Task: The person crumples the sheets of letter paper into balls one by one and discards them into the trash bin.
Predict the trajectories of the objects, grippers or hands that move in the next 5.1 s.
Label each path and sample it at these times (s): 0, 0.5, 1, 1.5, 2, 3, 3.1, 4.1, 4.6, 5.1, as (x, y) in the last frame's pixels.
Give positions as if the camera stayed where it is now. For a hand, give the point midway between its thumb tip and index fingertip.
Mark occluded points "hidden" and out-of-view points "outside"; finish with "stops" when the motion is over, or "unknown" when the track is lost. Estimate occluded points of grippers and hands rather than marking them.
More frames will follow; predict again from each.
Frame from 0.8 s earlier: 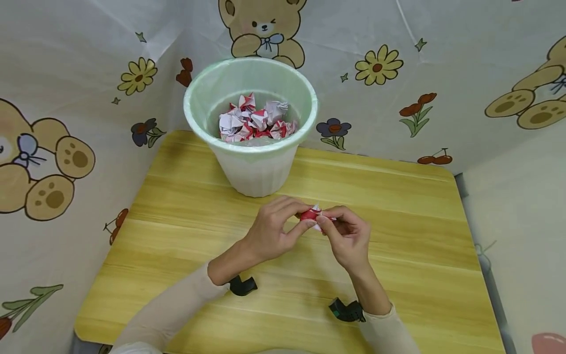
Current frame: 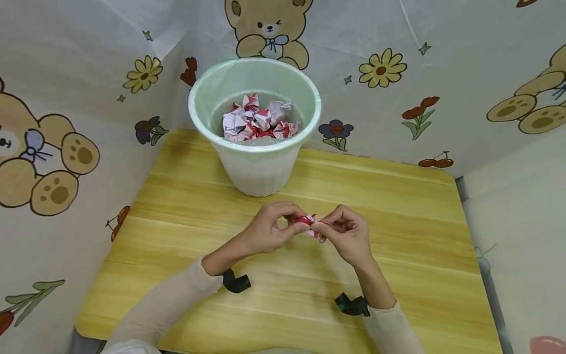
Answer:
red and white crumpled letter paper: (310, 225) (307, 217) (303, 219) (301, 218) (300, 217) (290, 214) (290, 215) (280, 211) (258, 177) (243, 102)
left hand: (312, 227) (308, 217) (309, 224) (307, 223) (304, 219) (295, 217) (295, 218) (285, 213) (265, 179) (251, 102)
right hand: (324, 227) (326, 223) (317, 228) (315, 225) (314, 220) (331, 113) (329, 105) (317, 101) stops

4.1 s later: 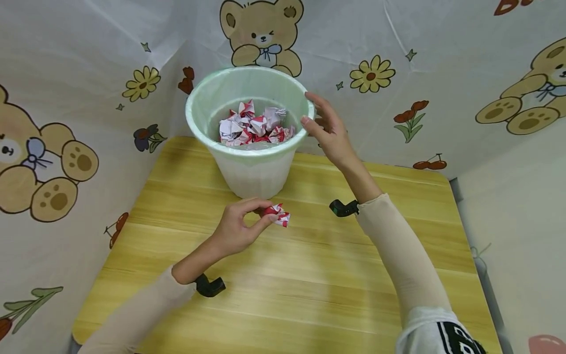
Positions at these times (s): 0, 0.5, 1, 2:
red and white crumpled letter paper: (277, 214) (254, 181) (239, 108) (256, 129)
left hand: (280, 215) (259, 180) (245, 108) unknown

